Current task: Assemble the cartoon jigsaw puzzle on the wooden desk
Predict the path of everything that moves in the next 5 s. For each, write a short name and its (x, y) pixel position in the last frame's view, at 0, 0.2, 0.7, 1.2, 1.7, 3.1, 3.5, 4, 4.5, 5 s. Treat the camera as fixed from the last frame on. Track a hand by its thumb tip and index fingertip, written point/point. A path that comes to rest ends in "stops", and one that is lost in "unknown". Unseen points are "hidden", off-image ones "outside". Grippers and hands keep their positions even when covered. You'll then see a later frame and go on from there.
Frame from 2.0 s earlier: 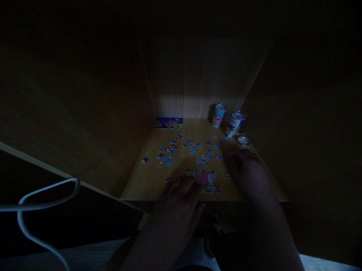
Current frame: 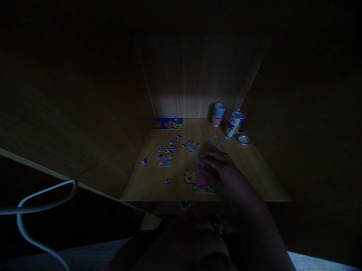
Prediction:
small pink and blue jigsaw piece: hidden (202, 160) (209, 158) (204, 163) (204, 165) (198, 173) (198, 172) (198, 173) hidden hidden
right hand: (204, 171)/(199, 163) (204, 170)/(198, 166) (216, 161)/(212, 164) (210, 166)/(205, 161) (210, 166)/(208, 164) (200, 177)/(200, 177) stops

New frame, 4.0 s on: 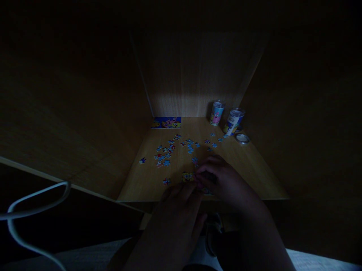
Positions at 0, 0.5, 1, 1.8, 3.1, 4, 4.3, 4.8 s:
left hand: (199, 215)/(208, 193) (198, 214)/(208, 193) (198, 213)/(207, 192) (200, 209)/(207, 190) (200, 207)/(207, 191) (200, 201)/(207, 189) (200, 204)/(207, 188) (200, 207)/(207, 189)
right hand: (198, 178)/(198, 180) (198, 179)/(199, 181) (198, 178)/(200, 179) (200, 174)/(202, 181) (199, 173)/(201, 179) (200, 170)/(203, 178) stops

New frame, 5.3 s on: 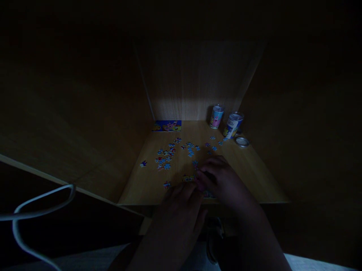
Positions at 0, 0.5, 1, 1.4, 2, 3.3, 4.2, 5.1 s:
left hand: (200, 211)/(207, 196) (200, 211)/(207, 195) (201, 210)/(208, 193) (200, 209)/(207, 193) (200, 209)/(207, 192) (200, 205)/(208, 192) (200, 205)/(207, 193) (208, 204)/(208, 195)

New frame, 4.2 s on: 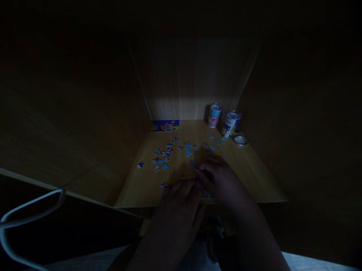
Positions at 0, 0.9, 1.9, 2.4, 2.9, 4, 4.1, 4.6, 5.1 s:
small multicolored jigsaw piece: hidden hidden hidden (224, 179) hidden (211, 174) stops
left hand: (198, 206)/(205, 194) (206, 205)/(206, 196) (199, 214)/(206, 213) unknown
right hand: (198, 171)/(200, 179) (198, 172)/(200, 178) (228, 164)/(233, 176) (230, 157)/(234, 172) (225, 175)/(226, 171) (216, 174)/(213, 175) (215, 174)/(211, 175) (215, 174)/(210, 175) (214, 177)/(210, 177)

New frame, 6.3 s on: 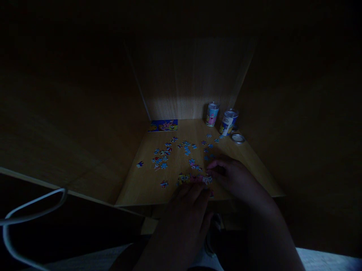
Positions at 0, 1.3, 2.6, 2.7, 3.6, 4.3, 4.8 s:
right hand: (211, 171)/(209, 173) (203, 170)/(203, 170) (204, 173)/(201, 173) (204, 173)/(201, 173) (214, 172)/(209, 172) (213, 173)/(210, 171) (210, 173)/(204, 174)

